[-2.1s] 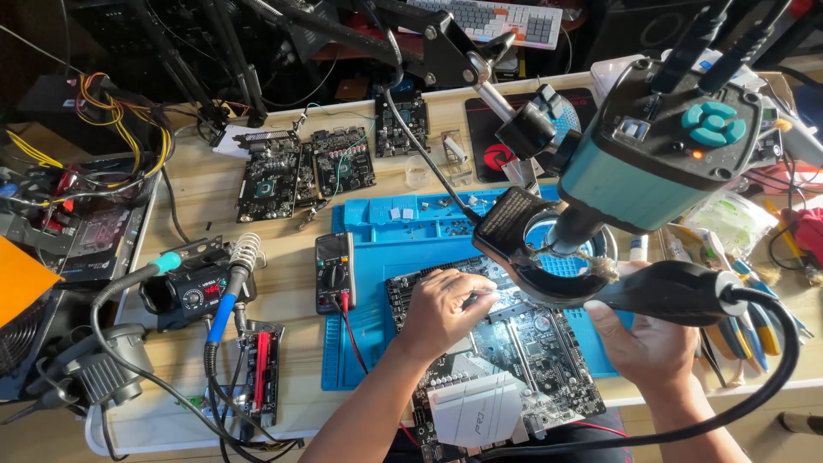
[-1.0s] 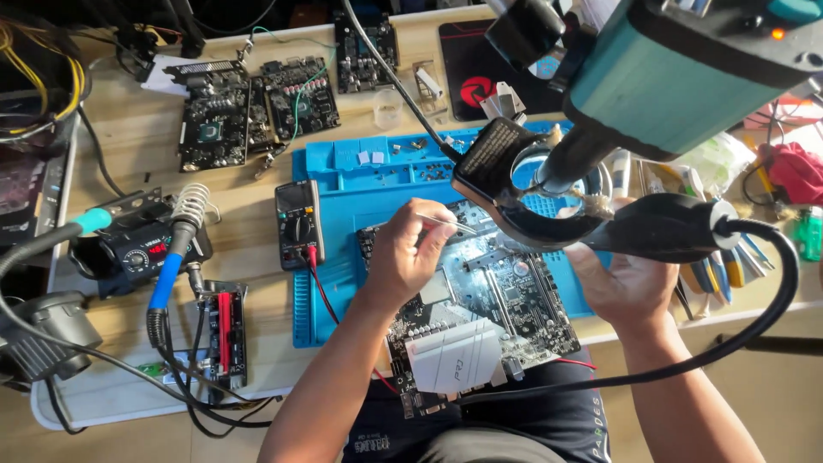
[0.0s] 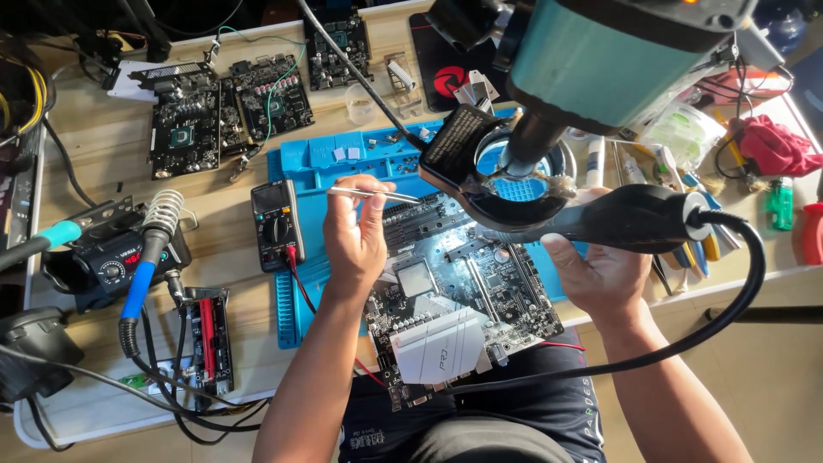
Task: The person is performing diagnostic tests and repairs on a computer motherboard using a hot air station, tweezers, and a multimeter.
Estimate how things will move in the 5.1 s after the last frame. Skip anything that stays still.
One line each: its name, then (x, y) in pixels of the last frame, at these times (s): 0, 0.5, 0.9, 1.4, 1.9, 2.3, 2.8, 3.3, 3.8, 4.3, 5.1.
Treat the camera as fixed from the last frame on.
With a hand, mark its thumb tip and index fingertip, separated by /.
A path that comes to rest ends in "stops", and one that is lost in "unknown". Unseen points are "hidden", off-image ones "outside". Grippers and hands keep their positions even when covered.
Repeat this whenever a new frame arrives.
black hot air gun: (624, 219) (597, 271) (768, 399) outside outside (809, 371) (661, 252) (619, 225) (611, 229) (609, 226) (625, 219)
long silver tweezers: (373, 194) (370, 179) (365, 193) (359, 210) stops
dark metal tweezers: hidden hidden hidden hidden (749, 288) (608, 259) (446, 225) (439, 227) (428, 224) (422, 228) (432, 225)
left hand: (376, 194)/(377, 189) (365, 194)/(368, 168) (419, 231)/(405, 238) (683, 292)/(678, 293) (758, 334)/(752, 336) (555, 280)/(569, 263) (454, 226)/(452, 216) (444, 230)/(442, 208) (434, 229)/(412, 186) (437, 230)/(438, 214) (444, 234)/(439, 213)
right hand: (547, 238)/(581, 201) (556, 276)/(558, 248) (721, 396)/(809, 395) outside outside (792, 403)/outside (595, 259)/(633, 217) (553, 244)/(565, 217) (544, 248)/(576, 213) (554, 250)/(563, 226) (553, 247)/(569, 234)

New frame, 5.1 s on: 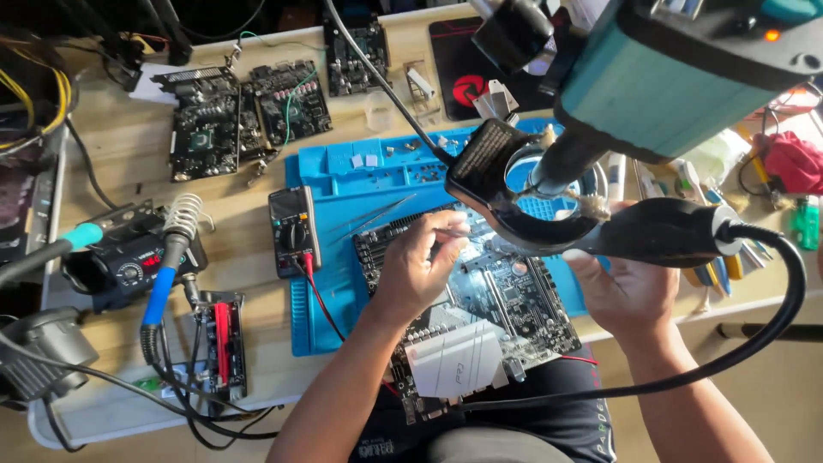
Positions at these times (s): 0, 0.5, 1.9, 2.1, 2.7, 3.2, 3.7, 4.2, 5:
black hot air gun: (649, 233) (639, 238) (635, 240) (638, 241) (627, 243) (625, 238) (624, 238) (622, 231) (649, 231)
dark metal tweezers: (451, 233) (465, 240) (472, 239) (473, 239) (474, 242) (474, 245) (476, 245) (477, 244) (473, 238)
left hand: (463, 242)/(459, 221) (470, 246)/(471, 233) (474, 243)/(478, 236) (475, 244)/(477, 236) (477, 242)/(477, 240) (472, 250)/(476, 242) (473, 250)/(475, 240) stops
right hand: (574, 258)/(590, 246) (566, 259)/(594, 234) (565, 257)/(602, 227) (566, 254)/(605, 222) (562, 257)/(597, 229) (568, 260)/(582, 242) (567, 259)/(587, 239) (566, 257)/(581, 241) (572, 252)/(595, 234)

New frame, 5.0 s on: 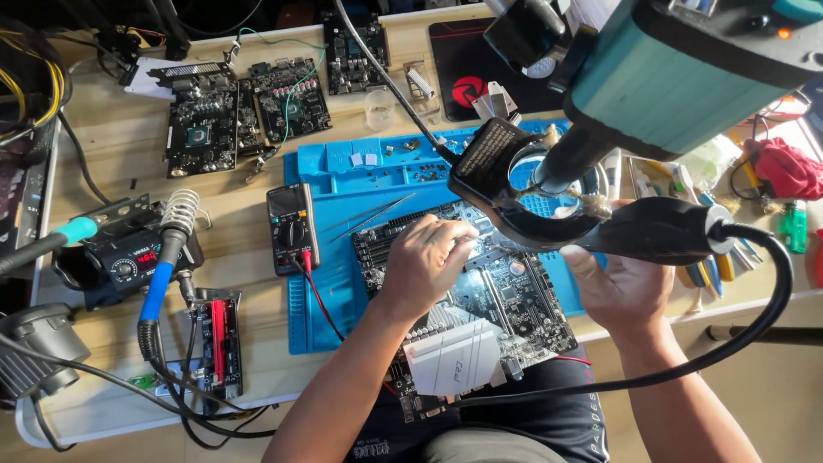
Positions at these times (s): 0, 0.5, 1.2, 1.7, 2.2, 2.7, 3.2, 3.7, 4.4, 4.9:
black hot air gun: (646, 231) (640, 228) (638, 233) (628, 234) (628, 231) (640, 229) stops
right hand: (570, 252)/(592, 234) (573, 255)/(599, 225) (567, 257)/(605, 220) (568, 258)/(580, 245) (569, 255)/(583, 242) (577, 251)/(600, 223) (571, 251)/(588, 233) stops

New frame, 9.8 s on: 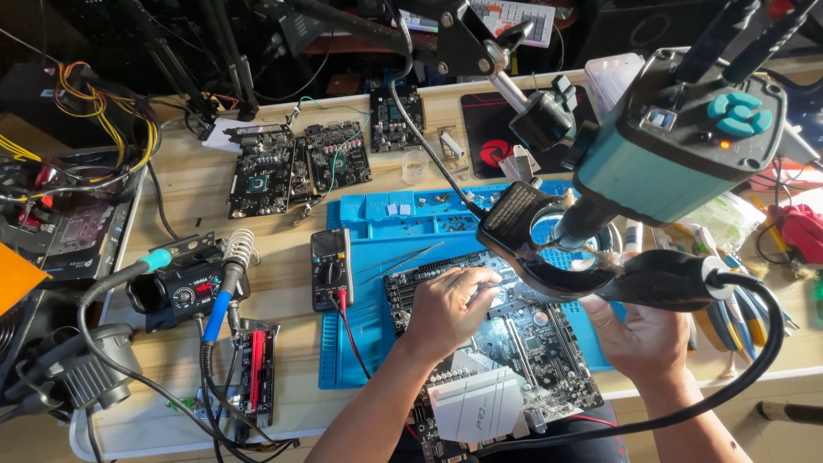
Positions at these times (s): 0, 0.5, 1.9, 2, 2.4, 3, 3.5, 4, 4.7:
black hot air gun: (649, 279) (662, 281) (657, 279) (657, 279) (659, 283) (662, 283) (670, 284) stops

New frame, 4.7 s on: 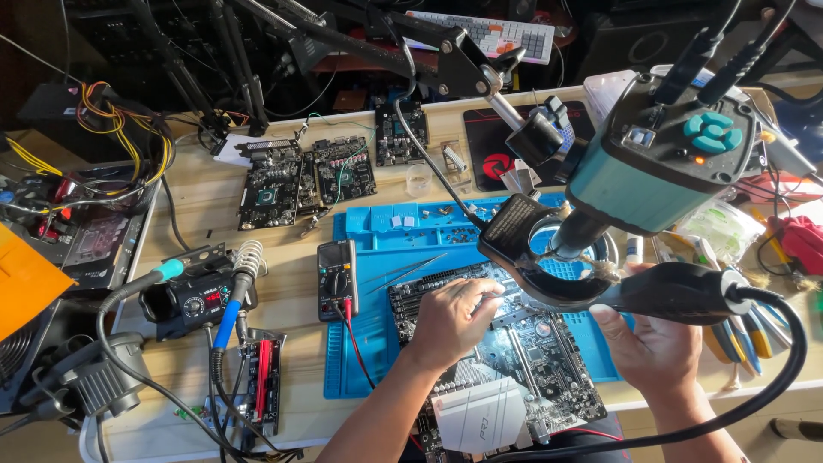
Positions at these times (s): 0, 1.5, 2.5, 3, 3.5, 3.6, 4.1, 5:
black hot air gun: (662, 293) (666, 296) (729, 354) (739, 362) (747, 369) (748, 368) (753, 381) (749, 384)
dark metal tweezers: (495, 295) (495, 294) (479, 290) (475, 285) (476, 284) (470, 280) (454, 255) (440, 231)
left hand: (498, 298)/(499, 290) (497, 295)/(500, 289) (489, 294)/(491, 285) (486, 288)/(488, 281) (487, 283)/(487, 275) (485, 280)/(485, 273) (471, 251)/(467, 239) (462, 242)/(450, 247)
right hand: (602, 309)/(614, 292) (604, 309)/(615, 294) (717, 365)/(788, 339) unknown

